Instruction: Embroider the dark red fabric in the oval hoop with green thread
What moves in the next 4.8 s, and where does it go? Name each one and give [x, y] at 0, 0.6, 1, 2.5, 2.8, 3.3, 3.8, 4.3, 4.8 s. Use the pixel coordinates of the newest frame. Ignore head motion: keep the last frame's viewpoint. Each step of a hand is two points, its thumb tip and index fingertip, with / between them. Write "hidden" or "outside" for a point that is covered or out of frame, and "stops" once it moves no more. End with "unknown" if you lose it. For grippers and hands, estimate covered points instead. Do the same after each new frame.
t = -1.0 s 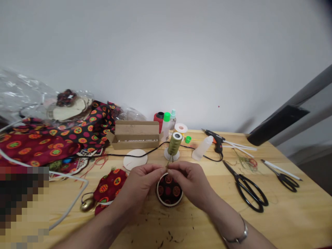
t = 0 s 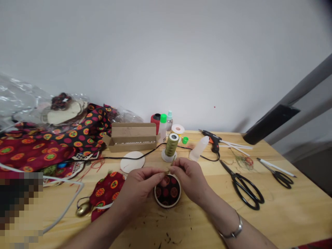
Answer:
left hand: [167, 174]/[169, 176] [166, 180]/[171, 180] [166, 182]/[176, 184] [169, 180]/[174, 178] [166, 176]/[172, 179] [169, 177]/[172, 176] [168, 177]/[172, 178] [168, 176]/[170, 179] [167, 173]/[167, 178]
right hand: [171, 167]/[172, 174] [173, 163]/[173, 171] [169, 166]/[172, 173] [168, 172]/[170, 177] stops

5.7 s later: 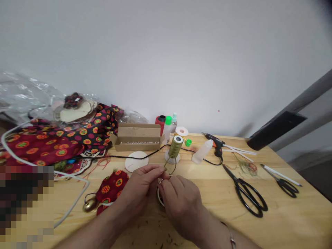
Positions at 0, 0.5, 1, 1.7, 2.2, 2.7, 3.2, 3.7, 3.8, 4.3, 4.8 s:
left hand: [166, 169]/[165, 174] [168, 169]/[167, 173] [171, 176]/[173, 182] [171, 174]/[173, 179] [172, 176]/[171, 182] [173, 176]/[175, 177] [171, 173]/[171, 176] [166, 171]/[167, 173] [167, 172]/[168, 175] [171, 189]/[176, 190] [159, 168]/[164, 162]
right hand: [164, 189]/[164, 194] [171, 165]/[169, 170] [168, 168]/[169, 172] [169, 173]/[167, 174] [170, 171]/[173, 176] [171, 169]/[174, 177] [168, 172]/[170, 174] [176, 166]/[178, 171] [177, 165]/[177, 171] [173, 166]/[178, 172] [172, 168]/[177, 173]

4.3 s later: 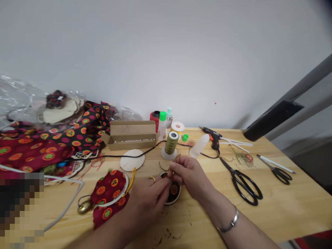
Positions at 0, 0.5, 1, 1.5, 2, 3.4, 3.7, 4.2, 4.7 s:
left hand: [167, 186]/[173, 186] [155, 167]/[160, 160] [164, 170]/[170, 164] [167, 175]/[172, 175] [167, 176]/[171, 179] [163, 167]/[164, 173] [161, 167]/[158, 174] [165, 171]/[162, 183] [167, 175]/[170, 186]
right hand: [169, 164]/[173, 169] [168, 165]/[173, 171] [165, 171]/[168, 176] [165, 170]/[169, 174] [166, 173]/[170, 174] [163, 186]/[162, 192] [146, 234]/[159, 224] [164, 167]/[160, 170] [166, 167]/[170, 176]

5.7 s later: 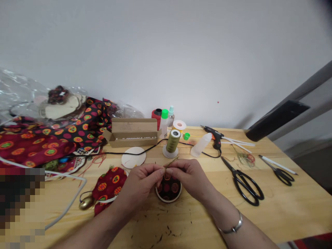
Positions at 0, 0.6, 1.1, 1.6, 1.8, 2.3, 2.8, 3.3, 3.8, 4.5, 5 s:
left hand: [166, 169]/[166, 177] [170, 173]/[170, 180] [164, 167]/[166, 167] [166, 179]/[175, 181] [166, 180]/[176, 182] [162, 165]/[170, 163] [169, 173]/[173, 168] [168, 173]/[169, 174] [168, 171]/[167, 175] [167, 172]/[167, 176] [166, 169]/[165, 174]
right hand: [168, 170]/[164, 174] [171, 164]/[174, 171] [176, 159]/[176, 166] [171, 162]/[174, 170] [170, 163]/[174, 170] [168, 169]/[170, 176] [168, 167]/[170, 173] [168, 168]/[170, 174] [167, 167]/[169, 172] [166, 168]/[169, 171] [167, 164]/[170, 173]

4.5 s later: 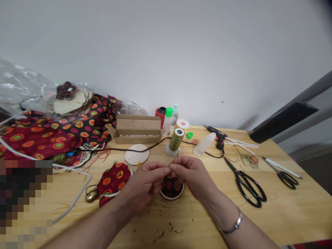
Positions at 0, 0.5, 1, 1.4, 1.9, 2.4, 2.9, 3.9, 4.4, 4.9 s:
left hand: [170, 169]/[170, 173] [169, 167]/[168, 171] [171, 168]/[171, 172] [171, 168]/[172, 172] [171, 170]/[171, 172] [169, 168]/[169, 170] [168, 165]/[167, 168] [166, 163]/[162, 168] [167, 163]/[168, 166] [169, 165]/[169, 170]
right hand: [169, 165]/[172, 169] [171, 161]/[173, 170] [170, 165]/[174, 170] [171, 166]/[176, 170] [170, 166]/[173, 171] [171, 165]/[172, 170] [174, 165]/[174, 172] [162, 197]/[166, 201] [172, 160]/[166, 166] [170, 166]/[166, 163]

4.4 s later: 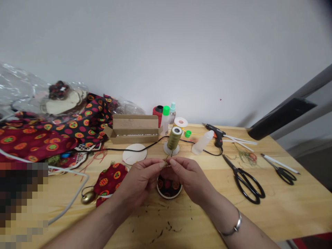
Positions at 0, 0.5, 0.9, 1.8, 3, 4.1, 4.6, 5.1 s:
right hand: [169, 159]/[163, 166] [167, 165]/[164, 163] [167, 167]/[167, 166] [168, 165]/[171, 169] [171, 163]/[173, 169] stops

